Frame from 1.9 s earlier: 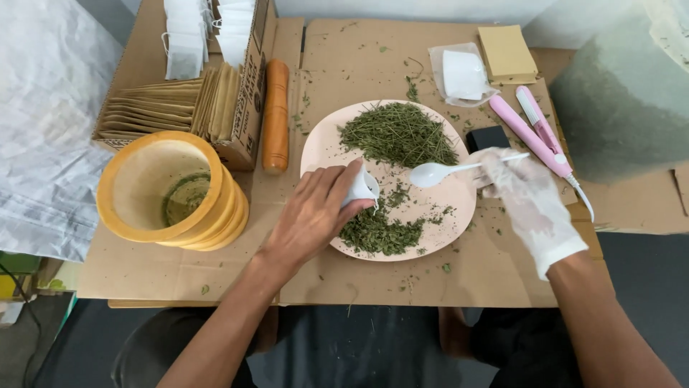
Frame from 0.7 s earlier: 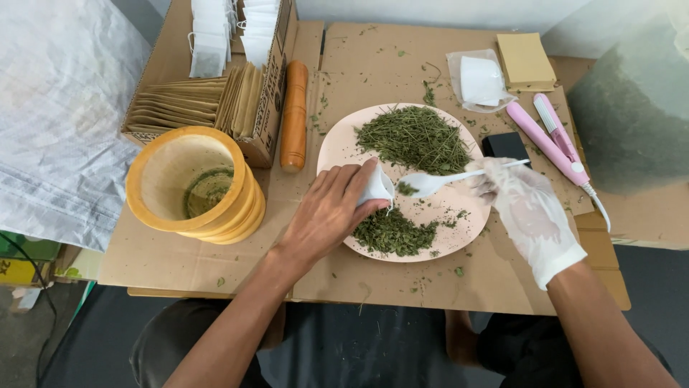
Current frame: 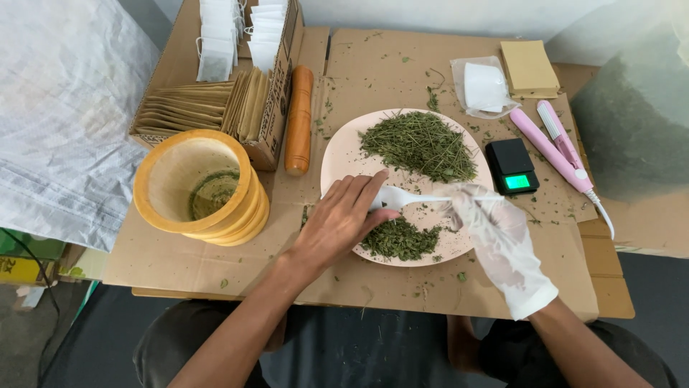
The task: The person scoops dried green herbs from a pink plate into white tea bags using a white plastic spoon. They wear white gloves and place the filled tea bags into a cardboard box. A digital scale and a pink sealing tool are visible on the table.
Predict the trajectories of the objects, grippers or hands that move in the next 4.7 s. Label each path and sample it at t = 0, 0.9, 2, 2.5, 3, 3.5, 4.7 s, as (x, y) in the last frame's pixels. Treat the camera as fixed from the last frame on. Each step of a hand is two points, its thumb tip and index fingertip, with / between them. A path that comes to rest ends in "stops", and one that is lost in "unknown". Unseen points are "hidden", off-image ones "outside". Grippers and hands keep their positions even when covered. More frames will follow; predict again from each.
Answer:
white plastic spoon: (422, 198) (417, 214) (434, 194) (429, 207) hidden hidden hidden
white tea bag with herbs: (380, 199) (387, 213) (367, 182) (371, 192) (400, 202) (411, 205) (424, 209)
left hand: (394, 217)/(388, 171) (390, 230)/(399, 176) (383, 196)/(370, 169) (390, 197)/(378, 187) (392, 208)/(393, 200) (400, 214)/(399, 212) (399, 220)/(401, 214)
right hand: (457, 191)/(444, 192) (460, 198)/(434, 196) (464, 193)/(463, 188) (440, 215)/(443, 211) (410, 227)/(414, 224) (429, 217)/(429, 218) (421, 217)/(420, 196)

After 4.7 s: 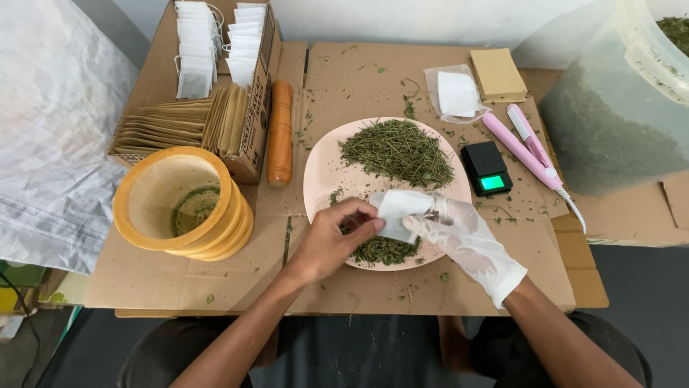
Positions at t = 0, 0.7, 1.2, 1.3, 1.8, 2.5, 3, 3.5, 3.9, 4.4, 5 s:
left hand: (380, 226)/(382, 220) (384, 223)/(388, 221) (380, 224)/(386, 219) (378, 224)/(385, 220) (381, 226)/(386, 220) (382, 227)/(381, 224) (384, 227)/(383, 226) (387, 236)/(385, 231) (388, 234)/(383, 234) (390, 234)/(383, 239) (386, 230)/(386, 230)
right hand: (400, 222)/(400, 202) (395, 229)/(396, 212) (393, 222)/(395, 206) (391, 222)/(393, 206) (392, 218)/(394, 203) (392, 226)/(394, 210) (385, 244)/(394, 228) (389, 235)/(397, 217) (395, 230)/(401, 210) (400, 221)/(405, 198) (384, 230)/(395, 212)

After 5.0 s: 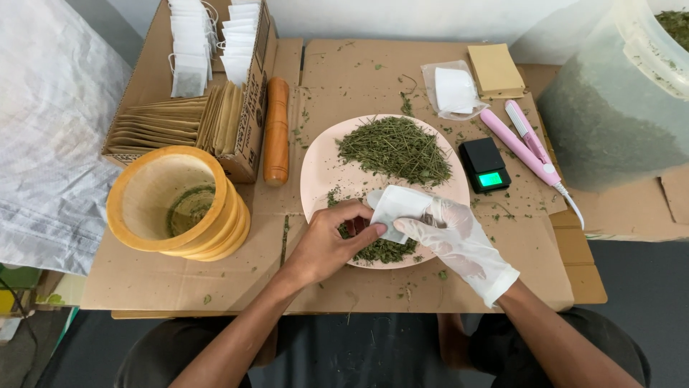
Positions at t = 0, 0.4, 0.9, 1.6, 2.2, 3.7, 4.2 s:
white tea bag with herbs: (399, 212) (403, 220) (407, 220) (403, 211) (419, 214) (493, 144) (500, 133)
left hand: (385, 228)/(384, 228) (387, 234)/(389, 234) (388, 235)/(390, 234) (385, 225)/(385, 227) (384, 228)/(385, 224) (486, 143)/(480, 129) (491, 131)/(494, 112)
right hand: (382, 228)/(394, 210) (421, 210)/(421, 193) (453, 228)/(426, 175) (425, 194)/(433, 183) (439, 201)/(440, 187) (510, 141)/(511, 132) (511, 120)/(517, 109)

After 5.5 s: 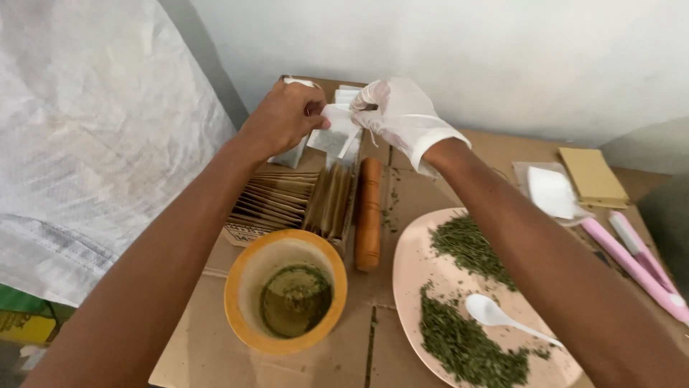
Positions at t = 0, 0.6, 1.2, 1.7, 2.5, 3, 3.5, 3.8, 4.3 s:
white tea bag with herbs: (335, 131) (338, 144) (341, 148) stops
empty white tea bag: (552, 192) (552, 192) (552, 192) (552, 192) (552, 192) (552, 192) (557, 190) (567, 192) (623, 235)
left hand: (323, 121)/(320, 120) (324, 136)/(322, 134) (329, 146)/(328, 141) (338, 134)/(334, 119) (502, 248)/(507, 237) (537, 203)/(537, 201) (538, 203)/(536, 198) (532, 208)/(542, 203) (621, 205)/(595, 209)
right hand: (359, 118)/(358, 109) (350, 133)/(352, 126) (350, 144)/(354, 138) (357, 118)/(348, 82) (561, 249)/(557, 239) (559, 217)/(553, 212) (544, 212)/(549, 210) (565, 204)/(583, 209) (638, 238)/(628, 231)

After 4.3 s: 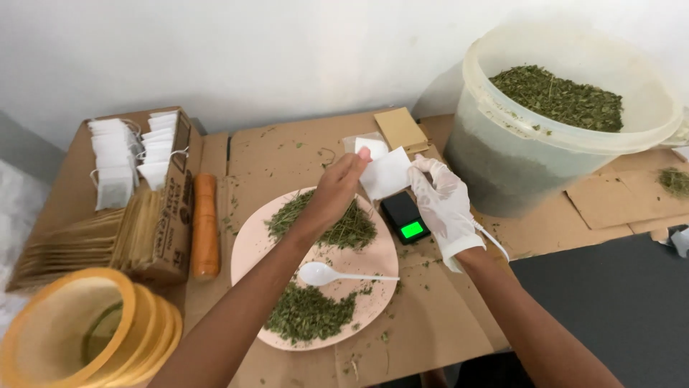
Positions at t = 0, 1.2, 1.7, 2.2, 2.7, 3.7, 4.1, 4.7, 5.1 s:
empty white tea bag: (384, 174) (294, 263) (307, 275) (301, 271) (298, 270) (307, 272) (305, 279) (314, 286) (320, 293)
left hand: (367, 150)/(375, 158) (307, 271)/(309, 263) (315, 280)/(306, 268) (305, 275)/(299, 265) (300, 273)/(300, 265) (296, 272)/(310, 264) (296, 271)/(311, 267) (307, 277)/(319, 277) (315, 282)/(329, 280)
right hand: (410, 171)/(409, 167) (319, 275)/(321, 262) (315, 275)/(318, 268) (313, 271)/(318, 265) (319, 289)/(335, 300) (335, 296)/(347, 287) (334, 291)/(343, 284) (336, 291)/(340, 287) (343, 290)/(342, 289)

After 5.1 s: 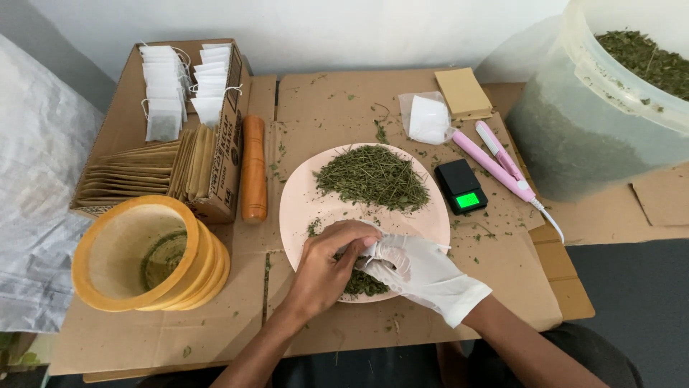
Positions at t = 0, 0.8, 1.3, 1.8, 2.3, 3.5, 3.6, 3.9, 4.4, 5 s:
white plastic spoon: hidden hidden (391, 231) (408, 225) (435, 219) (439, 240) (438, 241) (442, 234) (440, 225) (443, 207)
empty white tea bag: (369, 250) (362, 240) (322, 238) (334, 245) (332, 241) (335, 246) stops
left hand: (368, 238)/(383, 238) (373, 255)/(369, 225) (337, 252)/(327, 218) (352, 264)/(340, 225) (349, 258)/(337, 222) (350, 263)/(340, 226) stops
right hand: (384, 252)/(382, 250) (401, 241)/(394, 242) (396, 237)/(400, 222) (410, 232)/(401, 230) (442, 228)/(426, 214) (442, 222)/(436, 234) (443, 221)/(435, 232) (448, 214)/(441, 226) (443, 209)/(439, 219) (444, 196)/(439, 195)

